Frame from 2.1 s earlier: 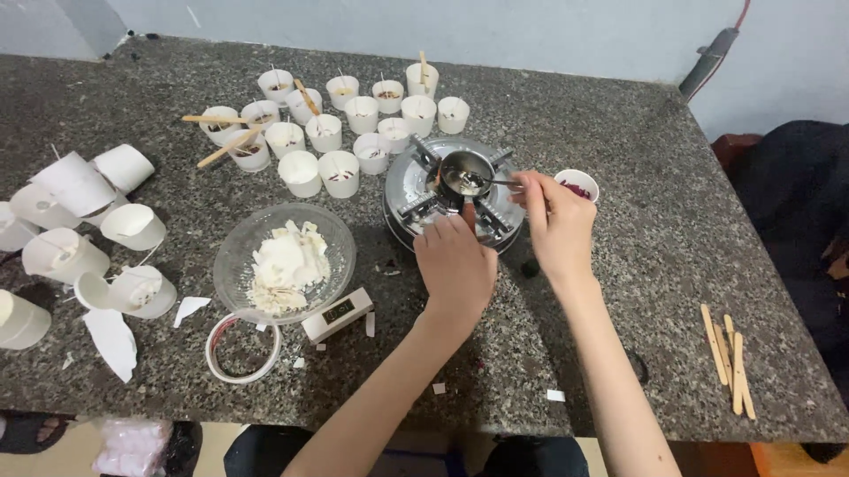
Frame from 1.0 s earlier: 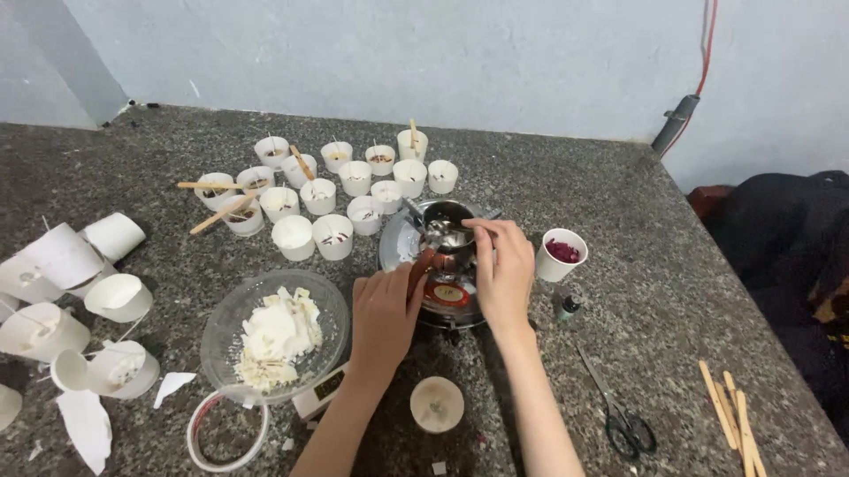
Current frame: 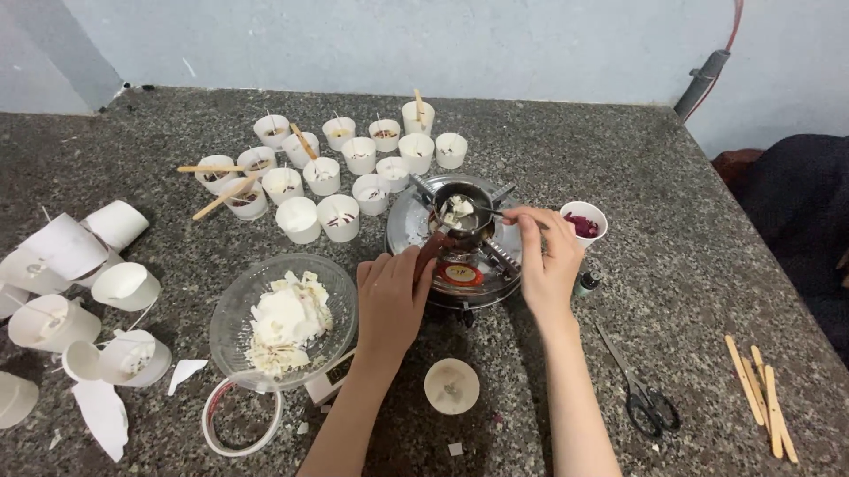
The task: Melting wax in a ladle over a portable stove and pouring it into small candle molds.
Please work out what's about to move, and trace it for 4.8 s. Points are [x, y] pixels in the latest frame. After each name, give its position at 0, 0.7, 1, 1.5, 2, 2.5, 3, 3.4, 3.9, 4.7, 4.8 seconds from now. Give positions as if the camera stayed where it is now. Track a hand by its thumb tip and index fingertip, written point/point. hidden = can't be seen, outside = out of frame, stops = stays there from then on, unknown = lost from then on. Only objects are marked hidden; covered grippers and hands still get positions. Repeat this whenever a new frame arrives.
metal spoon: [487, 209] [490, 219] [485, 210] [483, 215] [488, 222] [491, 225] [499, 208] [485, 223] [470, 230] [476, 226] [479, 223]
right hand: [527, 212]/[508, 214] [527, 209]/[509, 217] [524, 211]/[503, 214] [518, 215]/[502, 219] [526, 207]/[504, 219] [525, 211]/[504, 223] [540, 210]/[519, 219] [525, 209]/[502, 222] [508, 224]/[489, 234] [496, 224]/[486, 225] [503, 222]/[493, 224]

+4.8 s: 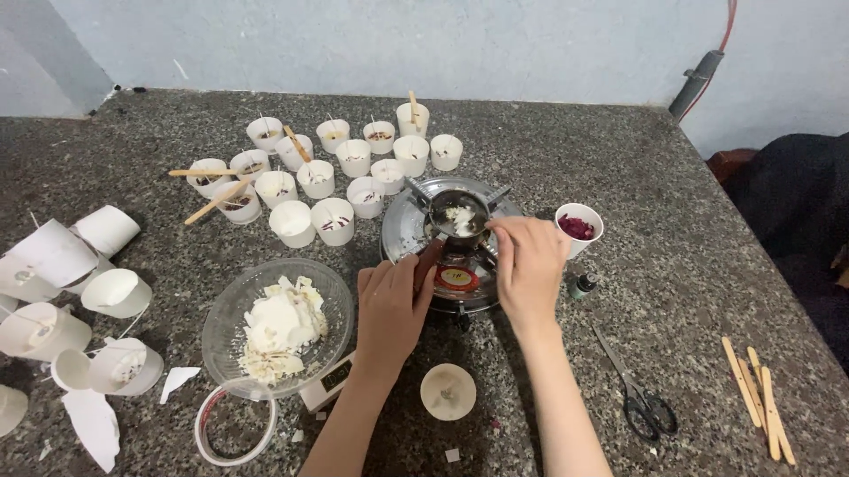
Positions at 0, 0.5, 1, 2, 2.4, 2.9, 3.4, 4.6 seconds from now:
right hand: [499, 226]/[489, 227] [516, 213]/[494, 228] [529, 211]/[504, 221] [512, 218]/[495, 222] [516, 223]/[498, 232] [515, 220]/[498, 226] [517, 209]/[495, 222] [489, 228]/[489, 233]

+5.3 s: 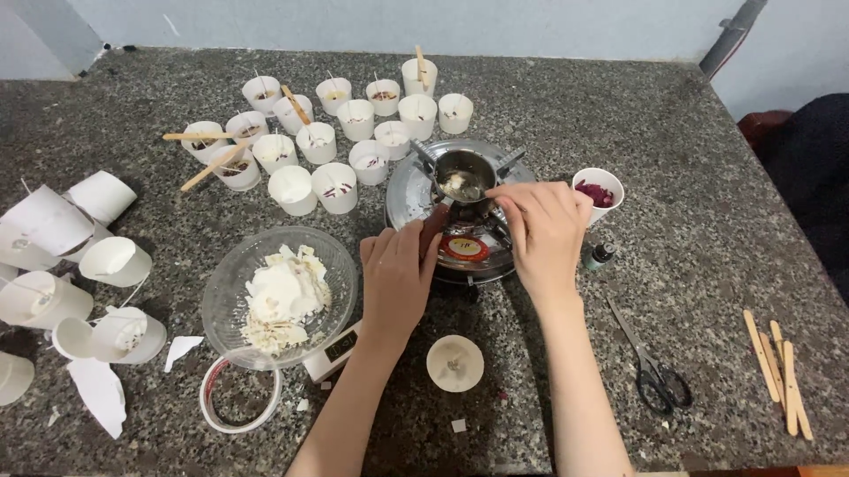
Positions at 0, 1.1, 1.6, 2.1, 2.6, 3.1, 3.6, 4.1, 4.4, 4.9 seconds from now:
metal spoon: [478, 195] [472, 198] [473, 201] [484, 191] [490, 197] [494, 179] [493, 185] [483, 192] [478, 186] [475, 180]
right hand: [497, 195]/[494, 197] [488, 200]/[483, 198] [509, 194]/[493, 200] [509, 185]/[502, 190] [524, 178]/[503, 194] [527, 175]/[509, 177] [534, 184]/[512, 193] [509, 189]/[497, 197] stops

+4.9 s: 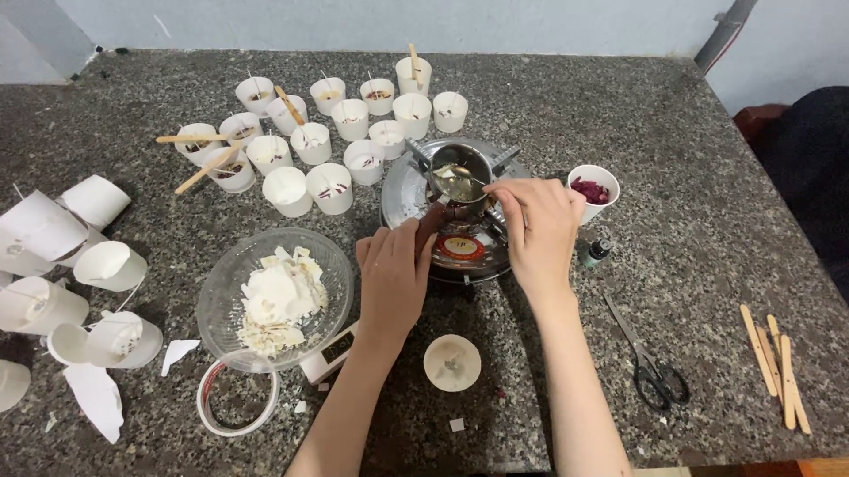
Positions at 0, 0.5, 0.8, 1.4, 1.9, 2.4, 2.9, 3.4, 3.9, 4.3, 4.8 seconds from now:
metal spoon: [468, 179] [473, 182] [473, 175] [483, 187] [491, 192] [479, 187] [478, 170] [481, 186] [469, 183] [466, 191] [472, 185]
right hand: [499, 187]/[487, 190] [506, 188]/[494, 192] [498, 186]/[486, 185] [521, 177]/[502, 189] [534, 173]/[510, 190] [513, 176]/[496, 182] [517, 175]/[496, 176] [510, 182]/[499, 191] [491, 191]/[484, 197] [486, 193]/[479, 198] [493, 189]/[485, 197]

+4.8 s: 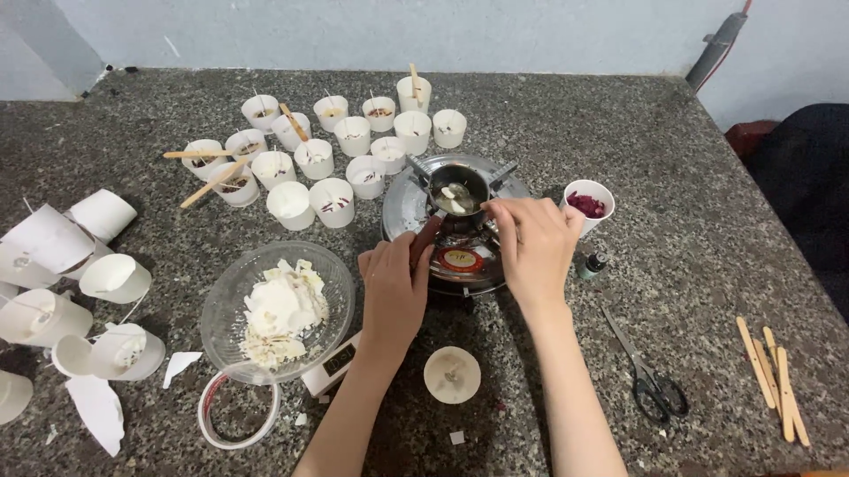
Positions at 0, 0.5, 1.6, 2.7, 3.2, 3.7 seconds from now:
right hand: [492, 204]/[484, 212] [490, 205]/[483, 213] [510, 202]/[501, 215] [492, 209]/[491, 222] [493, 209]/[495, 216] [487, 208]/[491, 214]

